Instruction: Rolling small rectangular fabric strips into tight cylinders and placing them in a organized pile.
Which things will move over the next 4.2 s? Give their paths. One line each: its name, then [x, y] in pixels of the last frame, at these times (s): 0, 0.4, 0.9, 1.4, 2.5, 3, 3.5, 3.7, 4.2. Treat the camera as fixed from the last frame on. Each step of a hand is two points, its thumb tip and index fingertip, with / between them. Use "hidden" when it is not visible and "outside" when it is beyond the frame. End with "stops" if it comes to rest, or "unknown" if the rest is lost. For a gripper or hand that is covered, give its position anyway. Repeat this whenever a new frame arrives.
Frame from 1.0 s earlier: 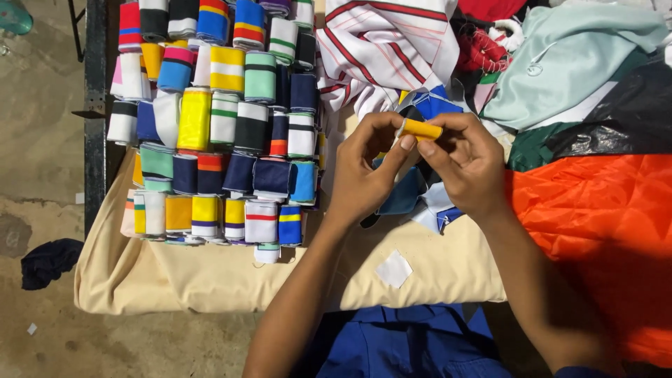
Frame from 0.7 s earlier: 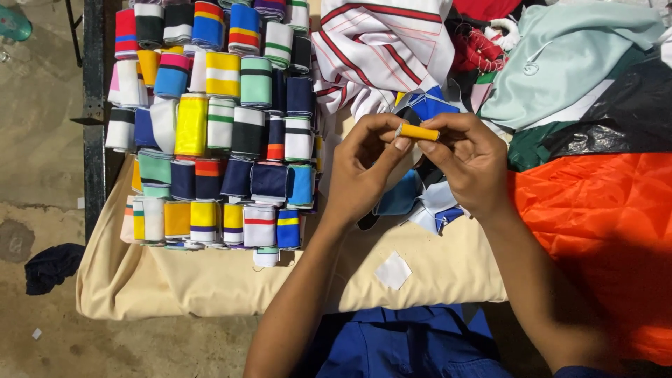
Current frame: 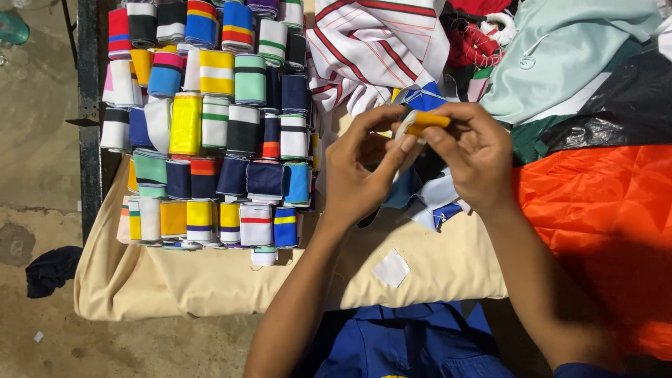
yellow fabric strip roll: [425, 123] [492, 88] [422, 130] [416, 128] [406, 128] [413, 128] [409, 132] [408, 131] [417, 132]
left hand: [412, 139]/[396, 107] [427, 163]/[419, 164] [411, 146]/[400, 104] [407, 137]/[403, 115] [401, 133]/[390, 103] [404, 135]/[401, 116] [402, 136]/[397, 112] [404, 135]/[396, 109] [415, 142]/[409, 117]
right hand: [432, 128]/[434, 111] [496, 97]/[505, 89] [427, 135]/[432, 123] [421, 137]/[422, 118] [420, 136]/[418, 121] [424, 137]/[425, 122] [427, 136]/[421, 125] [423, 136]/[420, 125] [427, 132]/[425, 111]

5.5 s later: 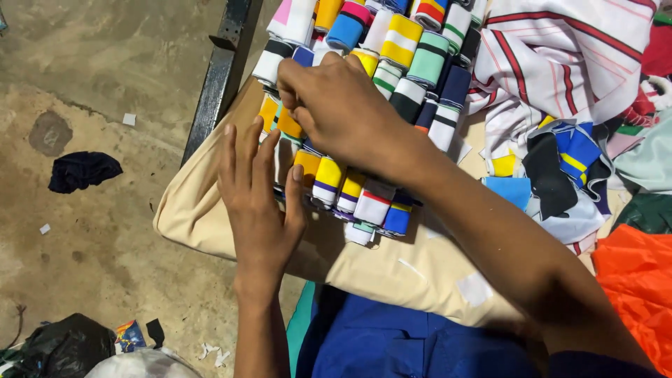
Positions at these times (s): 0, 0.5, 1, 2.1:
light blue fabric strip: [508, 192] [508, 192] [505, 211] [595, 167]
left hand: [292, 166]/[276, 131] [301, 149]/[296, 121] [493, 245]/[497, 234] [552, 218]/[543, 167]
right hand: [300, 106]/[294, 103] [326, 111]/[330, 103] [495, 225]/[500, 186] [606, 160]/[634, 153]

